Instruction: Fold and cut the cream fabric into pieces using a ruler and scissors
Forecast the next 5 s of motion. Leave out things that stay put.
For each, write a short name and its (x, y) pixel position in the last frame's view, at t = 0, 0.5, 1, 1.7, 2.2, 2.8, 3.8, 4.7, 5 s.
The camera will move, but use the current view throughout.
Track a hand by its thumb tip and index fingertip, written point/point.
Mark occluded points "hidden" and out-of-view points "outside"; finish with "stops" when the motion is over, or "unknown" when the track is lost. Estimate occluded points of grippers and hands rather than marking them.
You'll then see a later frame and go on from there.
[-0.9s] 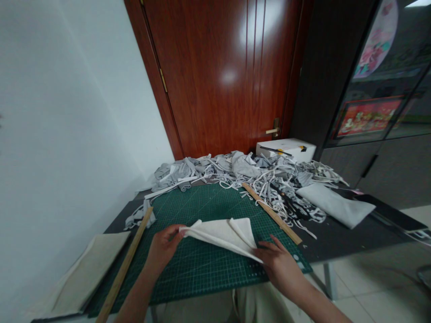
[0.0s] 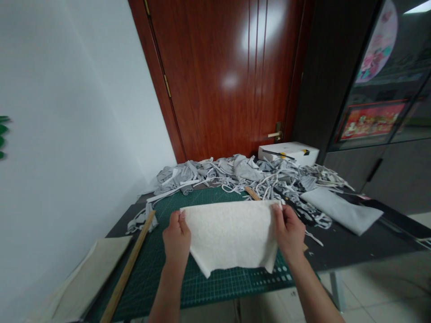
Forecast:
cream fabric piece: (231, 236) (234, 238) (258, 234) (223, 253) (242, 257) (247, 271) (253, 262) (253, 266) (249, 267)
left hand: (181, 215)/(184, 215) (199, 208)/(195, 198) (224, 241)/(222, 244) (225, 208)/(227, 208) (235, 231)/(241, 224) (238, 249)/(249, 223) (253, 310)/(244, 306) (242, 287)/(232, 297) (244, 276)/(223, 295)
right hand: (275, 207)/(273, 214) (258, 213)/(253, 215) (275, 185)/(273, 189) (224, 321)/(215, 317) (232, 320)/outside (259, 239)/(254, 241) (266, 230)/(265, 231) (266, 225)/(264, 228) (261, 226)/(260, 229)

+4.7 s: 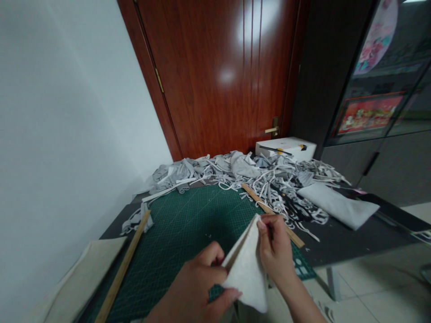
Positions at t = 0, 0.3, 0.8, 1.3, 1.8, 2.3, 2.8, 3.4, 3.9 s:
cream fabric piece: (247, 267) (243, 268) (237, 264) (234, 276) (216, 266) (221, 247) (226, 250) stops
left hand: (236, 289)/(225, 300) (238, 278)/(217, 297) (216, 253)/(196, 272) (241, 249)/(241, 247) (220, 211)/(222, 216) (225, 211)/(224, 210) (220, 223)/(226, 219) (221, 227)/(226, 215) (221, 228)/(227, 216)
right hand: (261, 224)/(259, 227) (257, 225)/(255, 228) (255, 241)/(248, 240) (238, 244)/(237, 242) (226, 260)/(225, 232) (237, 249)/(231, 244) (235, 226)/(235, 221) (230, 222)/(227, 223) (230, 228)/(227, 227)

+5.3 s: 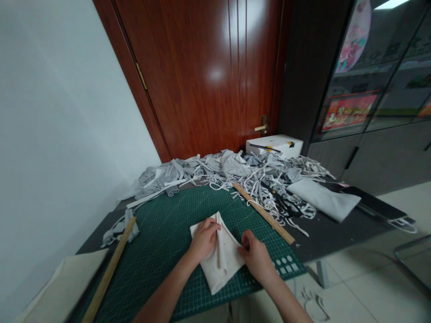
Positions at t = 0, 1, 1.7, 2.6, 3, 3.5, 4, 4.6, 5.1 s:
cream fabric piece: (220, 254) (218, 258) (219, 257) (220, 256) (221, 256) (219, 256) (219, 255) (219, 255) (216, 245)
left hand: (213, 233)/(222, 231) (217, 243)/(221, 221) (215, 235)/(219, 221) (217, 233)/(223, 219) (217, 232)/(223, 219) (221, 232)/(222, 218) (222, 232)/(222, 217) (225, 235)/(223, 216) (241, 274)/(245, 256)
right hand: (245, 249)/(240, 245) (219, 227)/(222, 229) (219, 230)/(221, 225) (223, 231)/(220, 230) (225, 236)/(219, 230) (229, 247)/(221, 243) (233, 255)/(229, 252) (244, 258)/(237, 258) (252, 271)/(235, 258)

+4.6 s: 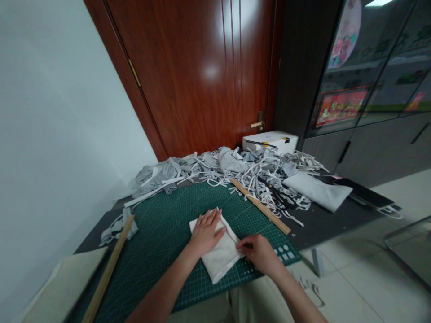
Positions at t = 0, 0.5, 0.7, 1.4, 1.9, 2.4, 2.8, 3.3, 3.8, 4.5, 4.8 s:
cream fabric piece: (218, 248) (215, 238) (214, 236) (208, 247) (209, 245) (211, 247) (211, 247) (212, 247) (212, 247) (214, 254) (203, 249)
left hand: (223, 229)/(221, 211) (239, 264)/(243, 247) (229, 262)/(238, 247) (216, 248)/(217, 253) (216, 249)/(217, 243) (214, 252)/(216, 244) (216, 250)/(218, 251) (214, 252)/(215, 253) (212, 256)/(215, 253) (206, 241)/(205, 245) (168, 197)/(169, 199)
right hand: (242, 249)/(236, 250) (250, 261)/(233, 249) (242, 253)/(231, 250) (218, 250)/(214, 252) (219, 252)/(216, 255) (221, 253)/(219, 256) (220, 253)/(220, 259) (217, 253)/(218, 257) (216, 251)/(218, 254) (212, 245)/(198, 242) (216, 218)/(217, 217)

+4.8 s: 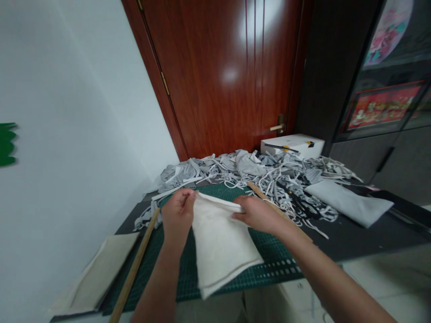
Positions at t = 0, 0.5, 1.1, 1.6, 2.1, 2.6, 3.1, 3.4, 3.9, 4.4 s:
cream fabric piece: (222, 242) (213, 201) (172, 231) (225, 256) (226, 255) (228, 256) (226, 253) (230, 244) (237, 231) (243, 233)
left hand: (194, 193)/(194, 195) (177, 164)/(179, 169) (189, 175)/(190, 179) (242, 208)/(244, 211) (241, 206)/(243, 208) (242, 206)/(243, 210) (230, 219)/(225, 222) (206, 228)/(201, 231) (199, 217)/(199, 216) (202, 224)/(201, 224)
right hand: (234, 216)/(235, 215) (229, 203)/(230, 197) (162, 239)/(166, 258) (262, 252)/(256, 251) (251, 240)/(253, 224) (240, 216)/(240, 218) (244, 206)/(244, 212) (254, 197)/(253, 202) (275, 198)/(273, 200) (284, 202)/(283, 203)

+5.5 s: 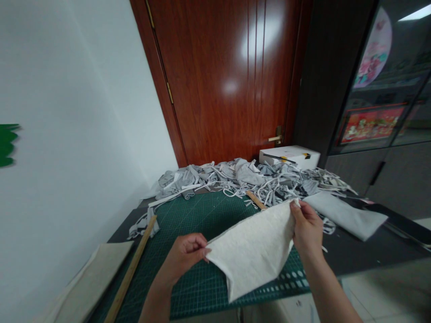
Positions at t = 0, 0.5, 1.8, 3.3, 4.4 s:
cream fabric piece: (253, 249) (250, 240) (237, 247) (206, 282) (221, 290)
left hand: (211, 251)/(205, 256) (204, 233)/(202, 239) (178, 211)/(181, 217) (217, 243)/(220, 243) (241, 252)/(231, 250)
right hand: (291, 203)/(289, 204) (293, 203)/(289, 205) (290, 221)/(286, 220) (232, 256)/(230, 259) (241, 257)/(234, 252)

